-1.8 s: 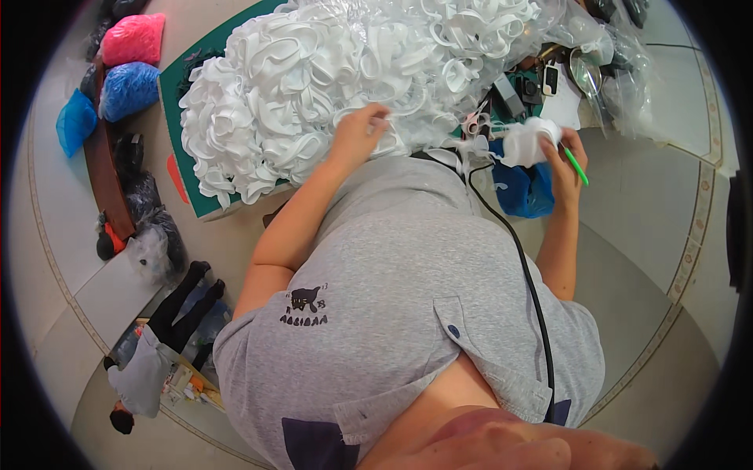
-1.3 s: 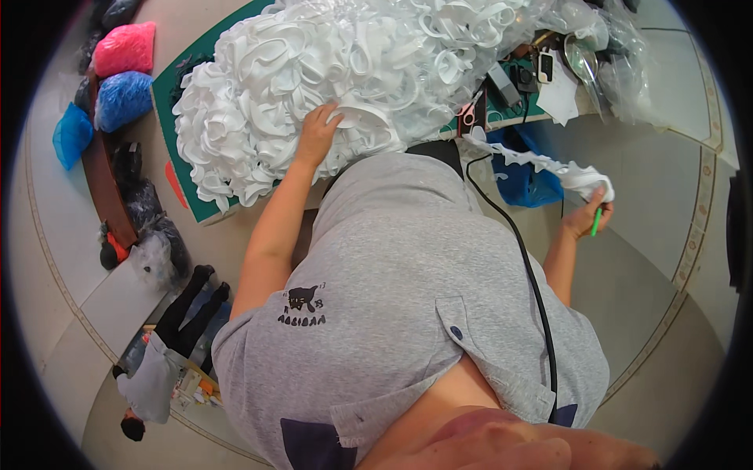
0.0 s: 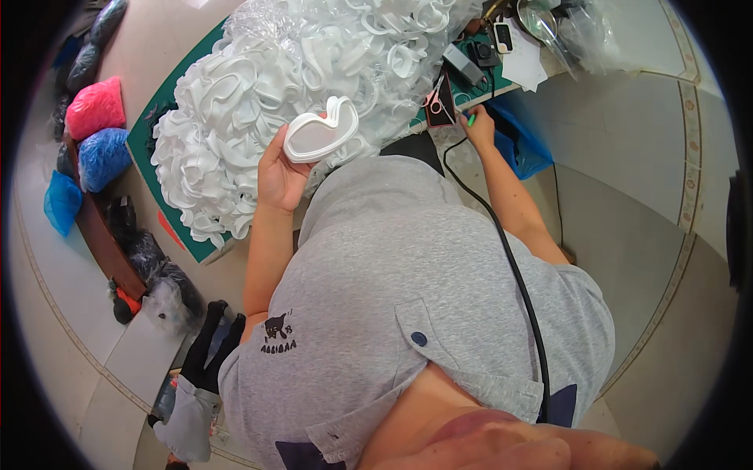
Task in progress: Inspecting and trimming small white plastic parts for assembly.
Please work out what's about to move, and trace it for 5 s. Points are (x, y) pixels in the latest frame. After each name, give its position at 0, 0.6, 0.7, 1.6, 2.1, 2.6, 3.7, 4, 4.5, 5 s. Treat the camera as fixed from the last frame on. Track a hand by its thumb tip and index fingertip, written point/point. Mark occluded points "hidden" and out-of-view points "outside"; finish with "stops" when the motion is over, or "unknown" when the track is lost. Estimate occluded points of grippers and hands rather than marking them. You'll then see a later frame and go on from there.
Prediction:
green-handled pick tool: (472, 119) (472, 109) (467, 109) (436, 126) (520, 135) (498, 111) (409, 151) (509, 86) (478, 65) (555, 105)
white goggle frame: (321, 132) (322, 129) (327, 123) (354, 117) (325, 108) (338, 102) (333, 114) (358, 108) (378, 177) (337, 114)
white plastic scrap strip: hidden hidden hidden hidden hidden hidden hidden (403, 57) (379, 79) (525, 111)
left hand: (280, 129)/(306, 116) (278, 131)/(310, 116) (277, 126)/(313, 108) (328, 121)/(351, 112) (275, 118)/(293, 87) (300, 121)/(307, 96) (325, 127)/(331, 106) (333, 137)/(342, 110) (348, 126)/(386, 131) (301, 104)/(338, 81)
right hand: (463, 119)/(472, 117) (465, 104)/(476, 100) (463, 104)/(473, 100) (390, 88)/(387, 94) (508, 120)/(505, 125) (441, 97)/(428, 98) (368, 125)/(361, 122) (449, 50)/(451, 48) (427, 61)/(420, 57) (531, 104)/(531, 107)

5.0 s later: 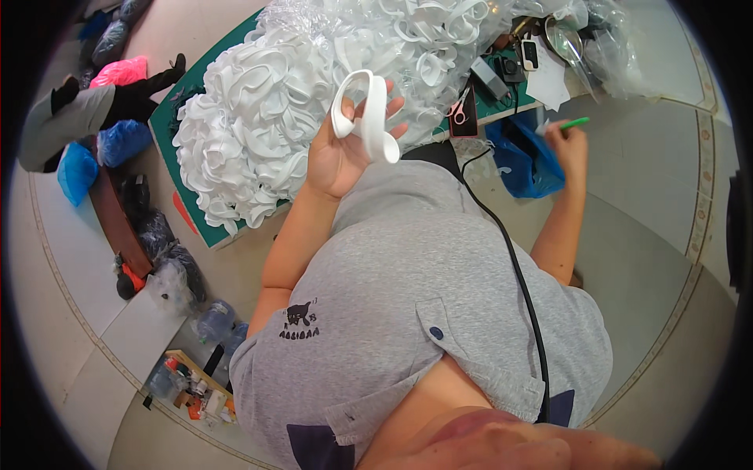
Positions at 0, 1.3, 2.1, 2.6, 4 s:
green-handled pick tool: (573, 123) (501, 143) (405, 142) (417, 128) (422, 123)
white goggle frame: hidden (339, 71) (340, 136) (357, 124) (366, 121)
left hand: (331, 101)/(367, 83) (335, 88)/(328, 76) (310, 121)/(315, 110) (337, 123)/(351, 109) (349, 129)/(347, 123)
right hand: (549, 121)/(550, 124) (479, 131)/(482, 129) (361, 136)/(357, 113) (377, 109)/(376, 100) (395, 118)/(390, 104)

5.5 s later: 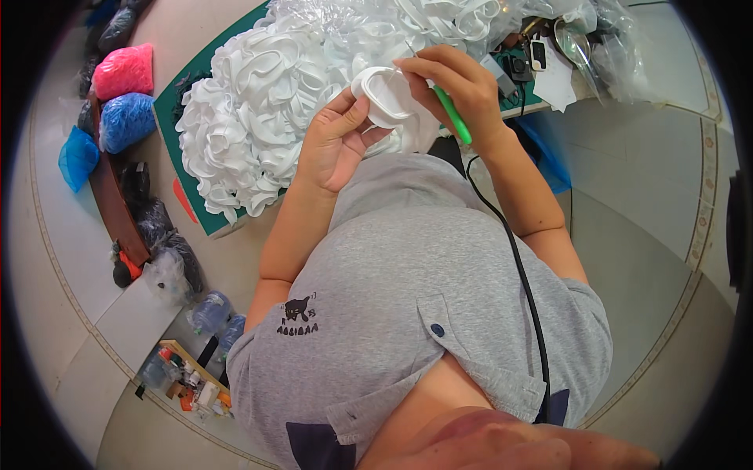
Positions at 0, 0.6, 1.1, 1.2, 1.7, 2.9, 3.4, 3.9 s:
green-handled pick tool: (451, 112) (544, 154) (523, 124) (485, 97) (515, 81) (492, 115) (516, 75) (582, 124)
white goggle frame: (385, 99) (365, 79) (383, 80) (393, 81) (410, 78) (392, 86) (414, 150) (373, 105)
white plastic scrap strip: hidden hidden hidden hidden hidden hidden (419, 80) (541, 125)
left hand: (361, 98)/(374, 82) (326, 96)/(331, 71) (333, 99)/(352, 71) (337, 99)/(356, 71) (325, 98)/(351, 74) (365, 112)/(362, 98) (374, 92)/(416, 117) (339, 79)/(367, 72)
right hand: (413, 76)/(402, 62) (524, 152)/(523, 147) (481, 105)/(476, 92) (460, 85)/(448, 71) (480, 57)/(462, 54) (445, 79)/(442, 71) (474, 63)/(463, 60) (563, 125)/(564, 128)

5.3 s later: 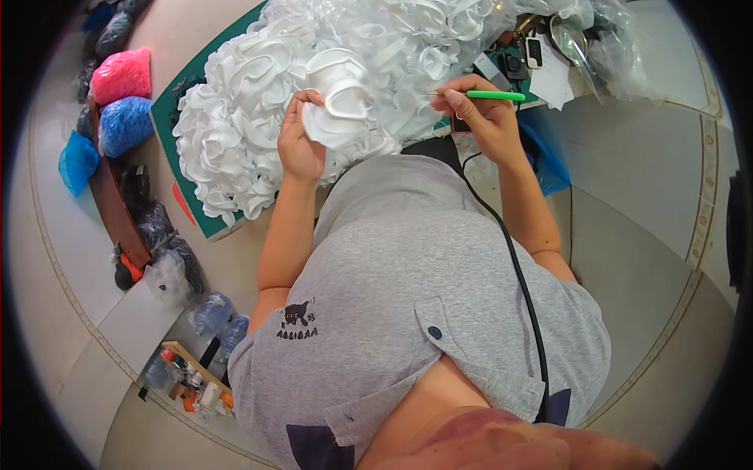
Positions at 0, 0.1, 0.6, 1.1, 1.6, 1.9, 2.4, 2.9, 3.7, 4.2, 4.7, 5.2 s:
green-handled pick tool: (491, 95) (472, 101) (445, 110) (503, 77) (541, 76) (538, 78) (551, 138) (452, 83) (445, 125) (499, 97) (567, 85) (605, 157)
white goggle frame: (339, 96) (352, 103) (342, 91) (346, 94) (332, 94) (349, 97) (309, 118) (354, 117) (358, 129) (352, 126) (351, 132) (315, 143)
white plastic scrap strip: hidden hidden hidden (421, 40) (424, 51) (507, 147) (501, 141) hidden hidden hidden hidden hidden
white plastic scrap strip: hidden hidden hidden hidden hidden hidden hidden hidden hidden (411, 57) (494, 107) (585, 133)
left hand: (312, 107)/(317, 100) (314, 108)/(319, 101) (348, 117)/(313, 88) (329, 128)/(295, 89) (259, 108)/(275, 85) (298, 83)/(298, 61) (302, 107)/(295, 88) (318, 124)/(331, 115) (345, 129)/(354, 113) (318, 128)/(328, 111) (303, 107)/(311, 62) (310, 114)/(314, 82)
right hand: (449, 97)/(440, 91) (425, 104)/(414, 96) (387, 118)/(385, 110) (469, 35)/(462, 27) (507, 48)/(502, 39) (575, 138)/(569, 136) (533, 146)/(532, 151) (420, 101)/(410, 105) (385, 133)/(384, 122) (455, 60)/(453, 53) (571, 96)/(564, 84) (586, 142)/(581, 140)

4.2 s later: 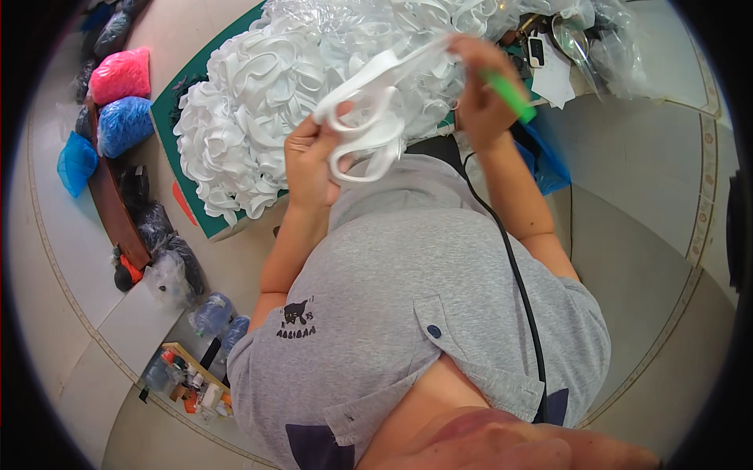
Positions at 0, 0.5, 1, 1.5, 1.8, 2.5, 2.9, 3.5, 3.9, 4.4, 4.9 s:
green-handled pick tool: (508, 95) (573, 84) (606, 154) (480, 90) (421, 61) (432, 60) (470, 64) (435, 127) (423, 63) (412, 124) (477, 191)
white goggle frame: (362, 122) (360, 129) (323, 140) (356, 133) (344, 112) (380, 109) (360, 106) (359, 115) (366, 124) (366, 125) (355, 99)
white plastic scrap strip: (421, 54) (502, 105) (587, 131) hidden hidden hidden hidden hidden hidden hidden hidden
left hand: (328, 125)/(337, 107) (313, 103)/(319, 59) (318, 110)/(321, 79) (339, 92)/(369, 70) (308, 89)/(354, 77) (327, 94)/(366, 93) (373, 115)/(358, 100) (375, 122)/(358, 97) (355, 131)/(347, 85) (336, 98)/(348, 76) (318, 95)/(302, 88)
right hand: (465, 58)/(463, 51) (577, 95)/(570, 83) (588, 140)/(583, 137) (458, 103)/(450, 103) (410, 91)/(403, 103) (424, 92)/(421, 110) (422, 91)/(419, 92) (391, 113)/(383, 103) (385, 78)/(381, 75) (393, 105)/(385, 91) (445, 160)/(468, 159)

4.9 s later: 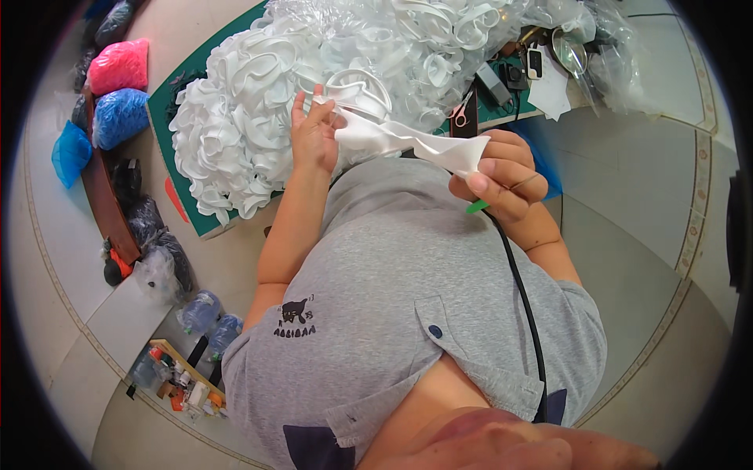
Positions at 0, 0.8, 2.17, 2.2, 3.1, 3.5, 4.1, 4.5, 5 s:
green-handled pick tool: (476, 207) (477, 71) (469, 70) (467, 70) (443, 119) (473, 106) (470, 118) (435, 136) (431, 131)
pink-handled scissors: (462, 113) (462, 113) (462, 113) (462, 113) (463, 114) (463, 114) (458, 123) (418, 136) (411, 130)
white goggle frame: (356, 103) (407, 64) (417, 99) (417, 100) (390, 120) (380, 123) (377, 105) (381, 98) (376, 97)
left hand: (321, 97)/(304, 89) (401, 99)/(373, 65) (383, 101)/(395, 101) (384, 102)/(396, 103) (390, 114)/(397, 115) (382, 112)/(379, 100) (370, 105)/(379, 85) (380, 110)/(382, 85) (381, 111)/(378, 82)
right hand: (447, 174)/(470, 176) (452, 40)/(452, 36) (432, 68)/(433, 62) (433, 69)/(433, 64) (412, 108)/(407, 106) (469, 103)/(474, 105) (462, 122)/(458, 125) (418, 142)/(402, 160) (408, 139)/(395, 155)

